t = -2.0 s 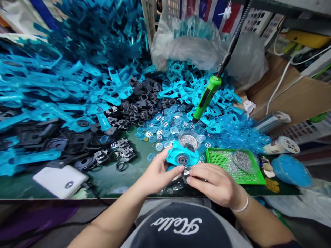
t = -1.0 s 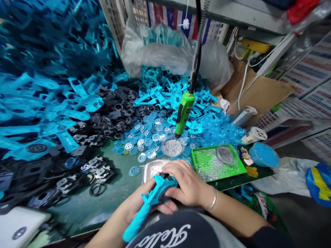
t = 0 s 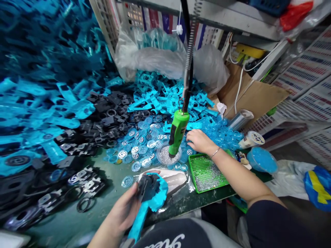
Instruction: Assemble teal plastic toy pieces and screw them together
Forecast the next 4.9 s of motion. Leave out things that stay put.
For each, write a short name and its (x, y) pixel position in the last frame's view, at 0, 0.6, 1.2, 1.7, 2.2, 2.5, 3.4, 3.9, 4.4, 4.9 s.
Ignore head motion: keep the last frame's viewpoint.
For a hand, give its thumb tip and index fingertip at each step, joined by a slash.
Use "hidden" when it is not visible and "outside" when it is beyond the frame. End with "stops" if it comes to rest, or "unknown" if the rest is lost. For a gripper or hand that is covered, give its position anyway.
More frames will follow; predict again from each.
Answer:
teal toy shell with black mechanism: (153, 192) (149, 193) (157, 188) (175, 193) (171, 194) (166, 194) (150, 201) (144, 204) (144, 214) (128, 225)
translucent blue trigger piece: hidden hidden (204, 142) hidden hidden hidden (168, 181) (153, 175) (155, 182) (150, 191)
left hand: (140, 185)/(153, 177) (142, 182)/(152, 175) (148, 173)/(161, 174) (167, 183)/(174, 178) (167, 193)/(174, 180) (162, 195)/(169, 182) (138, 211)/(151, 179) (133, 215)/(154, 189) (149, 223)/(155, 204) (105, 221)/(144, 199)
right hand: (188, 142)/(186, 141) (194, 143)/(191, 142) (199, 142)/(196, 142) (222, 160)/(222, 161) (223, 158)/(222, 158) (223, 157)/(222, 158) (175, 186)/(175, 184) (169, 177)/(160, 182) (160, 189)/(161, 179) (164, 203)/(157, 176)

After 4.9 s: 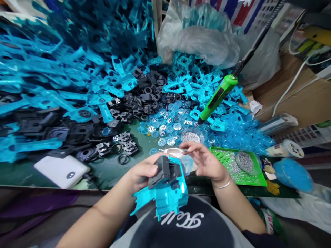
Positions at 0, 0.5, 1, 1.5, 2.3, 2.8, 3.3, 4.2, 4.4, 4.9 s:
teal toy shell with black mechanism: (168, 182) (167, 167) (168, 164) (171, 169) (173, 164) stops
translucent blue trigger piece: (185, 163) (197, 162) (185, 160) hidden hidden hidden hidden hidden hidden hidden
translucent blue end cap: hidden hidden hidden hidden hidden hidden (234, 132) (214, 160) (204, 162) (199, 164)
left hand: (157, 171)/(178, 167) (166, 160)/(170, 159) (176, 165)/(173, 156) (177, 182)/(181, 143) (166, 158)/(160, 148) (169, 158)/(169, 156) (123, 95)/(122, 90) (140, 140)/(153, 139) (138, 143)/(151, 142) (144, 145)/(156, 145)
right hand: (197, 176)/(191, 153) (195, 163)/(191, 163) (195, 166)/(186, 163) (188, 181)/(179, 170) (187, 167)/(182, 161) (227, 136)/(226, 135) (233, 133)/(231, 132) (213, 165)/(210, 155) (205, 167)/(200, 159) (202, 167)/(197, 165)

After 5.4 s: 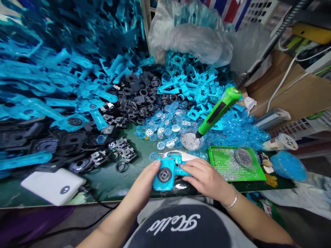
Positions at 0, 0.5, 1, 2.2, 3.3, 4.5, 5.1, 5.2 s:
teal toy cover with round emblem: (165, 174) (174, 164) (179, 165) (177, 164) (174, 164) stops
left hand: (161, 160)/(168, 163) (167, 162)/(165, 160) (180, 156)/(184, 145) (180, 155)/(181, 147) (187, 138)/(188, 138) (187, 139)/(188, 140) (185, 133)/(187, 134) (181, 134)/(183, 135)
right hand: (187, 177)/(180, 167) (189, 168)/(184, 162) (187, 155)/(187, 158) (189, 154)/(190, 157) (198, 162)/(198, 164) (197, 138)/(193, 139) (186, 180)/(178, 181) (187, 183)/(177, 184)

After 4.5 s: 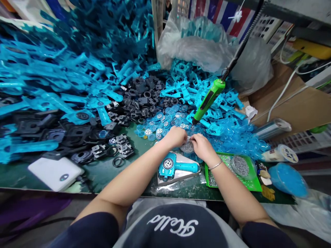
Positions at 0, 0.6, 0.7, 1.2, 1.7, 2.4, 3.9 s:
green electric screwdriver: (209, 100) (209, 100) (209, 100) (221, 119) (226, 147) (203, 144) (176, 127)
left hand: (184, 140)/(185, 142) (182, 135)/(185, 136) (178, 136)/(180, 136) (167, 153)/(165, 154) (167, 170)/(168, 152) (170, 174)/(170, 156) (170, 175)/(170, 157)
right hand: (194, 141)/(189, 142) (178, 180)/(169, 180) (178, 183)/(168, 183) (203, 131)/(205, 122) (211, 167)/(201, 155) (194, 164)/(182, 158) (165, 141)/(158, 142)

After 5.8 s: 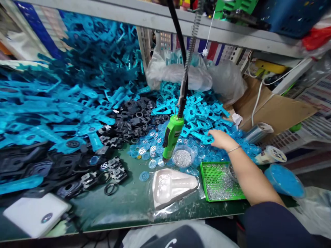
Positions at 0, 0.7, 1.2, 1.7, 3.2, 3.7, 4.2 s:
teal toy shell with handle: (207, 138) (196, 157) (77, 217) (123, 185) (159, 172) (162, 170) (165, 164)
black plastic mechanism block: hidden (106, 174) (116, 176) (139, 188) (160, 185) (165, 178) (166, 173)
right hand: (205, 143)/(209, 137) (196, 171)/(195, 174) (122, 181)/(115, 174) (141, 203)/(142, 178) (170, 187)/(159, 173) (169, 186)/(165, 172) (168, 181)/(166, 162)

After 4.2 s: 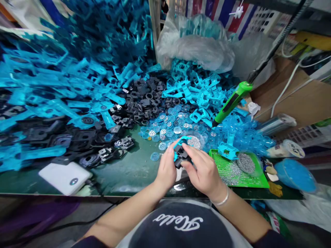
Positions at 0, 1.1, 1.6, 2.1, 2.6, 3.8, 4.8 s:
green electric screwdriver: (232, 103) (232, 103) (229, 103) (256, 152) (258, 154) (270, 158) (197, 121)
teal toy shell with handle: (179, 147) (178, 153) (183, 163) (187, 158) (194, 168) (192, 170) (188, 168)
black plastic mechanism block: (180, 156) (178, 164) (184, 170) (186, 153) (196, 163) (195, 162) (187, 169)
left hand: (172, 147)/(182, 140) (187, 172)/(184, 146) (185, 174)/(187, 150) (195, 156)/(189, 146) (206, 165)/(200, 160) (206, 166)/(200, 162) (196, 172)/(189, 160)
right hand: (182, 164)/(182, 145) (199, 167)/(197, 147) (216, 113)/(222, 104) (249, 166)/(234, 157) (251, 167)/(235, 159) (249, 179)/(218, 159) (289, 167)/(293, 173)

